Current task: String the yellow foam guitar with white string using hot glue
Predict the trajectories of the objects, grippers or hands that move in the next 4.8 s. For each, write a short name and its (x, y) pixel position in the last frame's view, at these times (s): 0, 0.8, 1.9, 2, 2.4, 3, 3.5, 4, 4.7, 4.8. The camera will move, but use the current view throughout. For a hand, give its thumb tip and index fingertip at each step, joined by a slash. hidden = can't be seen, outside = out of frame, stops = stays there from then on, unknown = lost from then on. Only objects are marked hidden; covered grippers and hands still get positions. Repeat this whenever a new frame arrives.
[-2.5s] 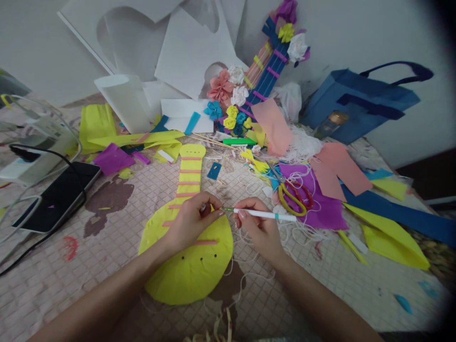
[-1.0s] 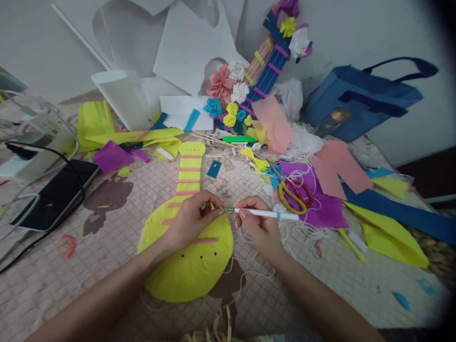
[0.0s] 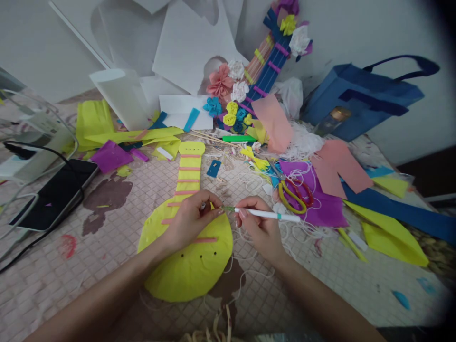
white marker with green tip: (264, 214) (263, 213) (265, 214) (265, 215) (265, 215) (277, 201) (279, 201) (280, 204) (271, 208) (271, 208)
tiny wooden peg: (224, 208) (223, 208) (224, 208) (224, 208) (224, 209) (221, 185) hidden hidden hidden hidden
left hand: (220, 209)/(219, 210) (221, 210)/(220, 210) (221, 210)/(219, 210) (222, 210)/(219, 210) (222, 211)/(220, 210) (212, 190)/(217, 193) (207, 178)/(210, 180) (228, 198)/(228, 196) (229, 206)/(226, 207) (229, 206)/(226, 207)
right hand: (240, 210)/(237, 209) (239, 211)/(236, 209) (240, 211)/(239, 209) (240, 211)/(238, 209) (240, 210)/(238, 209) (256, 196)/(253, 196) (258, 195)/(255, 197) (257, 198)/(254, 197) (249, 203)/(245, 202) (248, 204)/(245, 202)

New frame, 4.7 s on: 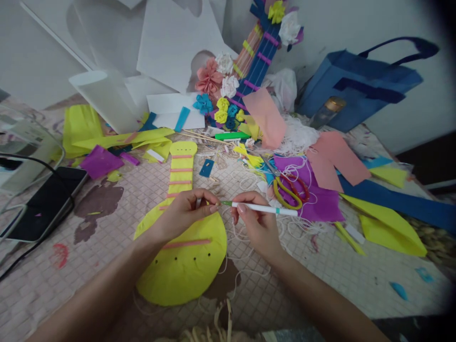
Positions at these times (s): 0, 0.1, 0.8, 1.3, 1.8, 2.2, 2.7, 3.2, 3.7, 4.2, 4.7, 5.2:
left hand: (219, 207)/(217, 208) (219, 208)/(217, 208) (219, 208)/(217, 209) (219, 210)/(217, 211) (219, 211)/(217, 212) (220, 211)/(218, 212) (219, 211)/(217, 212) (218, 210)/(216, 212) (218, 211)/(217, 212) (218, 211)/(217, 212) (203, 187)/(205, 188) (209, 177)/(211, 179)

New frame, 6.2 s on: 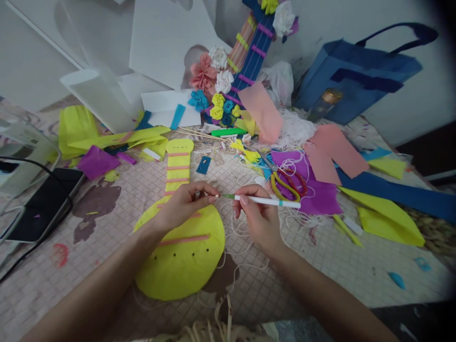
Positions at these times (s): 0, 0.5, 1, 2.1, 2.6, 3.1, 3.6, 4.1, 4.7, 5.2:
white marker with green tip: (264, 200) (259, 201) (258, 201) (259, 202) (259, 203) (260, 203) (261, 202) (260, 202) (262, 201) (233, 210)
right hand: (241, 196)/(238, 196) (236, 198)/(233, 198) (235, 199)/(232, 200) (235, 200)/(232, 200) (235, 200)/(232, 200) (236, 200)/(234, 200) (236, 201)/(234, 200) (236, 200)/(234, 200) (239, 197)/(236, 196) (217, 213)/(215, 202)

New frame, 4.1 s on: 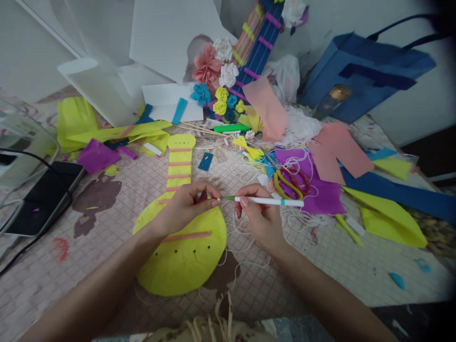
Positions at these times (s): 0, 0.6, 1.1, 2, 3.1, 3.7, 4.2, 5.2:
white marker with green tip: (265, 200) (267, 199) (235, 208) (266, 198) (262, 204) (268, 204) (269, 204) (264, 204)
tiny wooden peg: hidden hidden hidden hidden (225, 201) (222, 197) (216, 191) (217, 196)
left hand: (220, 201)/(218, 201) (220, 200)/(217, 200) (221, 199)/(219, 197) (202, 173)/(206, 175) (224, 201)/(220, 197) (221, 200)/(220, 201) (219, 195)/(221, 189) (217, 197)/(213, 196)
right hand: (240, 198)/(237, 197) (243, 195)/(240, 194) (219, 210)/(218, 199) (246, 186)/(246, 187) (247, 190)/(238, 179) (249, 197)/(243, 196) (250, 197)/(244, 198) (243, 198)/(238, 199)

